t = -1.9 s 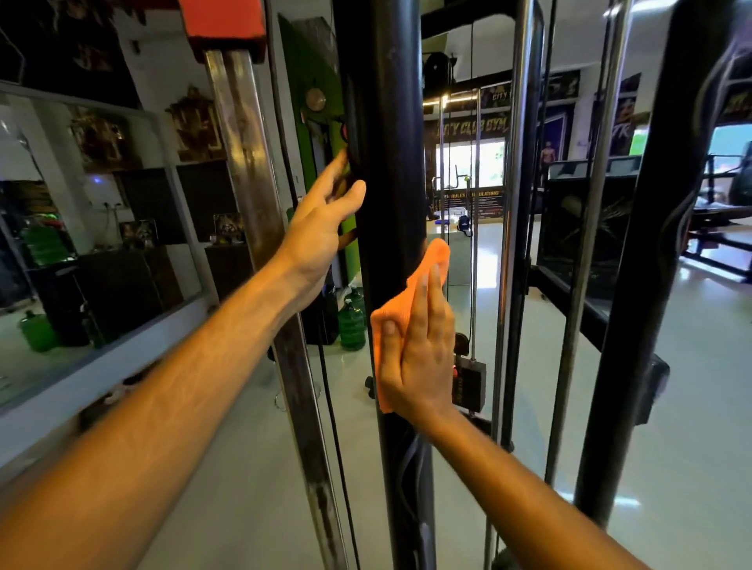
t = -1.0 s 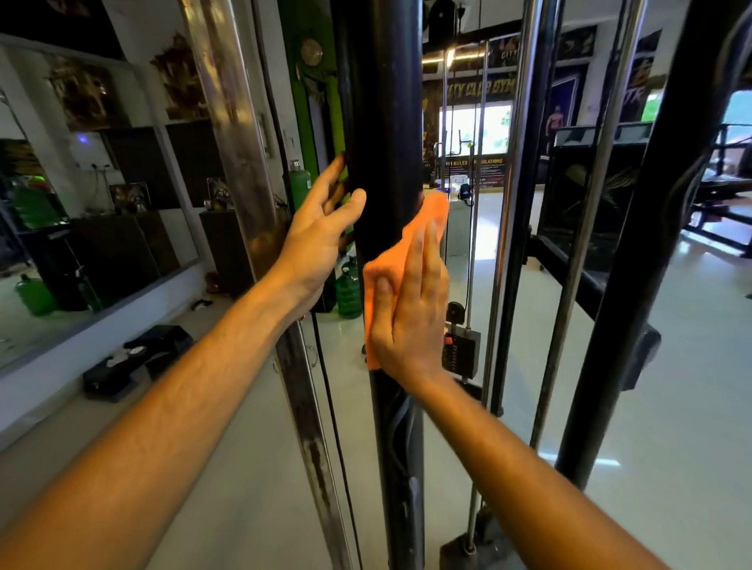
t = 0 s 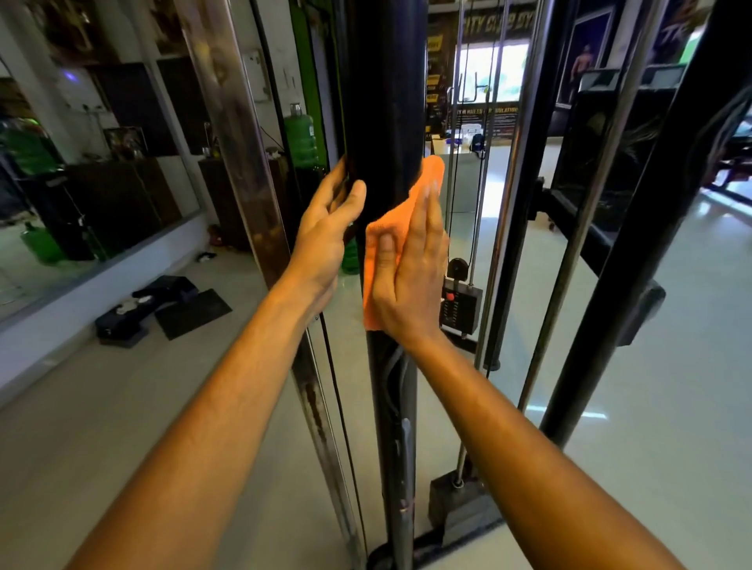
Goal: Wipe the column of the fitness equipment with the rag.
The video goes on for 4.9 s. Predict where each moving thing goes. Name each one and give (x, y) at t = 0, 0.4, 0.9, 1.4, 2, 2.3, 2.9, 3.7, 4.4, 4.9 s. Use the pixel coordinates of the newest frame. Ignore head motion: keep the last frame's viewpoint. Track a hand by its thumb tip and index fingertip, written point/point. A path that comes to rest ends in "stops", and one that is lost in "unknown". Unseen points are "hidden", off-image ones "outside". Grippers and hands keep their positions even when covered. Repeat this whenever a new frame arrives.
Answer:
orange rag: (402, 235) (401, 278) (405, 324) (407, 352) (406, 375) (399, 328) (396, 332) (402, 386) (404, 394) (408, 392)
left hand: (367, 188)/(355, 162) (372, 225)/(361, 201) (370, 252)/(362, 227) (375, 280)/(364, 260) (375, 303)/(365, 284) (372, 307)/(364, 286) (371, 315)/(374, 295) (374, 325)/(379, 309) (376, 352)/(378, 337) (380, 367)/(381, 358)
right hand: (387, 233)/(430, 191) (389, 277)/(430, 237) (388, 327)/(426, 291) (387, 369)/(423, 333) (391, 383)/(427, 348) (389, 330)/(427, 301) (400, 328)/(433, 300) (379, 402)/(422, 370) (382, 411)/(423, 376) (385, 418)/(424, 376)

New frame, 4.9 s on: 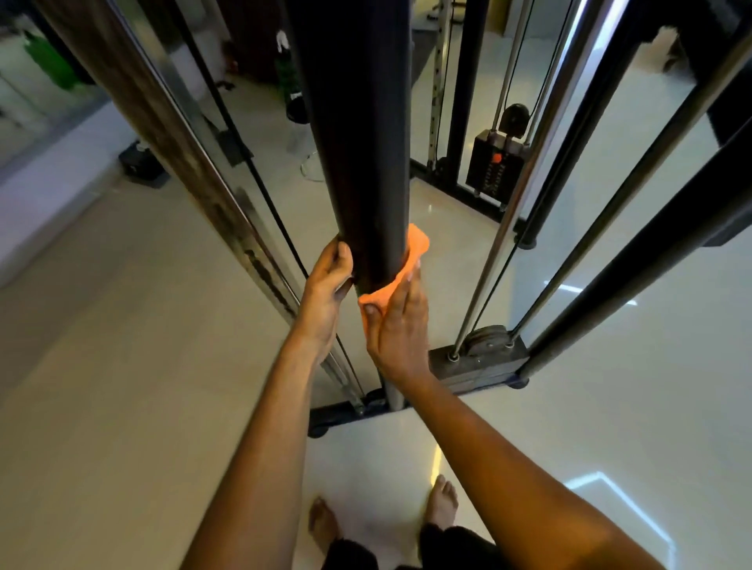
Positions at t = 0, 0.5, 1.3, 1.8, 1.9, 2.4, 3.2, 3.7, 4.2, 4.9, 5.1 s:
orange rag: (394, 280) (392, 300) (392, 307) (388, 335) (390, 353) (392, 360) (393, 361) (392, 370) (394, 380) stops
left hand: (353, 248)/(362, 235) (355, 274)/(363, 260) (356, 294)/(362, 290) (346, 293)/(371, 291) (353, 300)/(370, 293) (360, 312)/(368, 291) (359, 337)/(366, 314) (369, 352)/(365, 327) (375, 365)/(367, 340) (378, 371)/(375, 353) (374, 370)/(374, 352)
right hand: (365, 304)/(415, 264) (369, 317)/(412, 281) (371, 312)/(400, 292) (377, 335)/(393, 319) (379, 352)/(394, 338) (380, 359)/(396, 344) (380, 363)/(395, 347) (380, 372)/(398, 356) (383, 382)/(402, 369) (387, 384)/(406, 368) (383, 390)/(403, 376)

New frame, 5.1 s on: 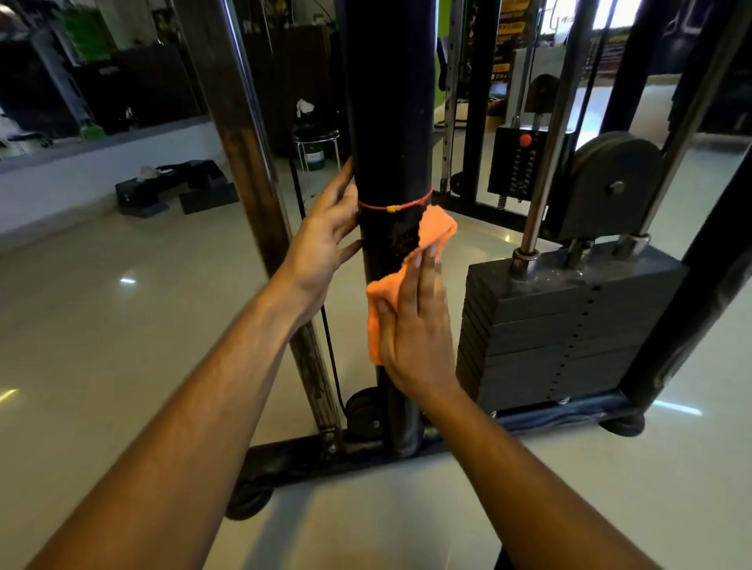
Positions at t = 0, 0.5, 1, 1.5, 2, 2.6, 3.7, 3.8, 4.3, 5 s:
orange rag: (408, 277) (405, 313) (403, 348) (403, 355) (406, 361) (399, 377) (404, 407) (400, 379) (405, 402) (410, 443)
left hand: (354, 188)/(357, 160) (364, 255)/(365, 225) (366, 289)/(366, 260) (372, 302)/(374, 278) (369, 314)/(370, 288) (370, 327)/(373, 301) (375, 371)/(391, 368) (368, 362)/(382, 354) (380, 393)/(373, 354) (366, 454)/(362, 420)
right hand: (377, 297)/(424, 249) (380, 324)/(429, 284) (379, 359)/(426, 325) (381, 360)/(427, 326) (383, 369)/(429, 333) (382, 375)/(431, 337) (398, 395)/(434, 357) (403, 363)/(441, 329) (398, 396)/(435, 361) (395, 450)/(429, 417)

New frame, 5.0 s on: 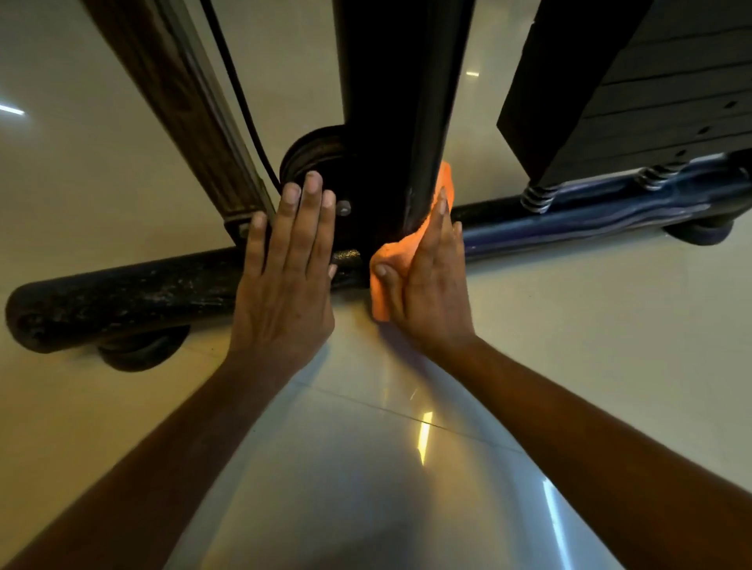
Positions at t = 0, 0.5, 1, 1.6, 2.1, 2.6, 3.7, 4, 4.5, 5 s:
orange rag: (408, 247) (401, 255) (405, 243) (430, 249) (378, 333) (367, 313) (311, 260) (302, 260) (304, 316) (236, 328)
left hand: (329, 264)/(315, 193) (343, 268)/(317, 205) (332, 239)/(324, 175) (322, 321)/(320, 260) (240, 351)/(222, 288) (213, 310)/(188, 258) (233, 256)/(244, 246) (235, 263)/(246, 249) (216, 292)/(216, 253) (104, 338)/(105, 292)
right hand: (381, 258)/(443, 202) (404, 236)/(447, 187) (407, 217)/(454, 160) (412, 277)/(443, 210) (363, 294)/(366, 265) (344, 287)/(358, 230) (335, 291)/(313, 248) (288, 278)/(300, 238) (303, 310)/(303, 273) (224, 324)/(227, 278)

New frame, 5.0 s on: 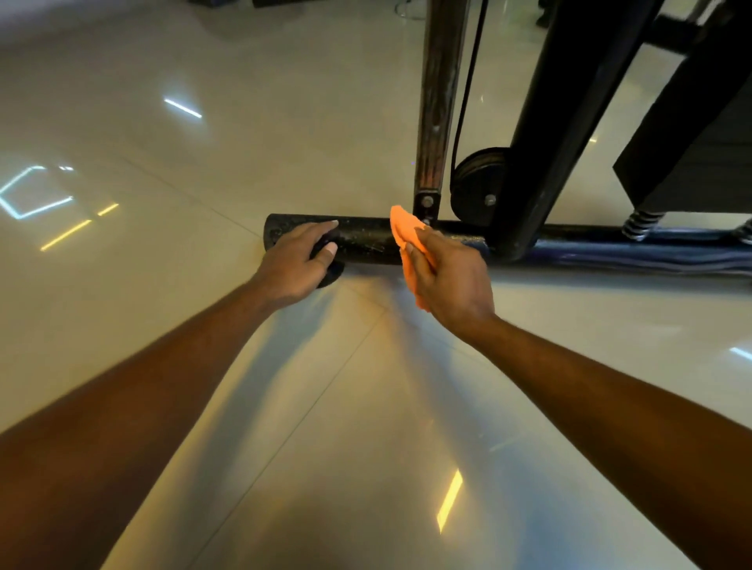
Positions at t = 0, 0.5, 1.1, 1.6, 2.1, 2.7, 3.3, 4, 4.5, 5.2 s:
orange rag: (414, 253) (377, 230) (316, 223) (285, 218) (285, 229) (303, 236) (360, 242) (375, 243) (437, 271) (437, 251)
left hand: (332, 244)/(334, 221) (316, 237)/(313, 216) (249, 209)/(265, 213) (209, 204)/(271, 223) (214, 210)/(274, 222) (231, 209)/(276, 220) (317, 254)/(291, 220) (348, 248)/(347, 214) (372, 244)/(374, 216) (374, 244)/(382, 214)
right hand: (412, 245)/(414, 223) (362, 238)/(368, 213) (289, 233)/(296, 206) (276, 248)/(268, 203) (267, 243)/(271, 206) (289, 249)/(289, 210) (354, 253)/(356, 213) (372, 262)/(366, 215) (439, 267)/(453, 229) (420, 250)/(448, 219)

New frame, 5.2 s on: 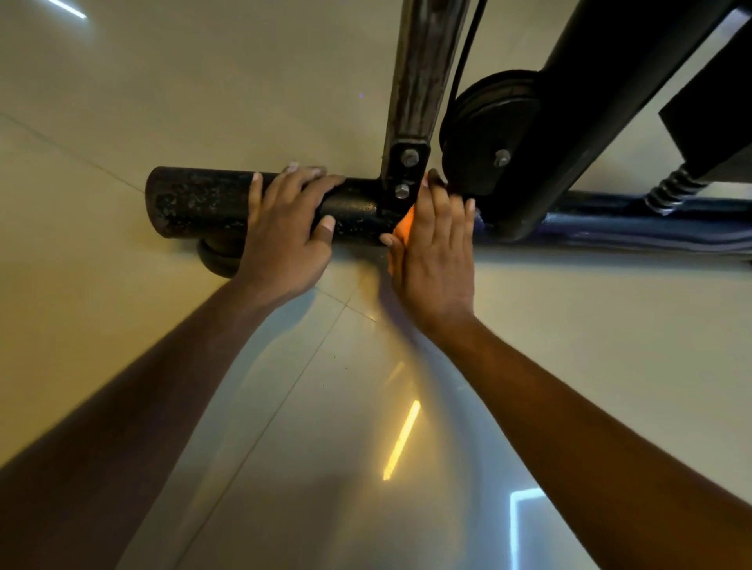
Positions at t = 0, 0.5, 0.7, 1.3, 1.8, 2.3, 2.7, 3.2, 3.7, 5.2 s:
orange rag: (415, 229) (427, 225) (444, 253) (685, 333) (637, 238) (605, 227) (609, 227) (579, 235) (606, 229) (681, 241)
left hand: (325, 219)/(335, 173) (357, 229)/(343, 174) (391, 254)/(375, 191) (590, 280)/(613, 205) (556, 244)/(602, 169) (520, 230)/(576, 175) (539, 220)/(588, 166) (549, 219)/(606, 159) (529, 236)/(601, 169) (637, 224)/(622, 199)
right hand: (392, 228)/(431, 182) (418, 247)/(430, 182) (434, 271)/(450, 198) (698, 310)/(684, 267) (633, 245)/(649, 199) (584, 233)/(621, 188) (585, 234)/(622, 189) (547, 242)/(569, 190) (581, 263)/(604, 195) (673, 244)/(718, 205)

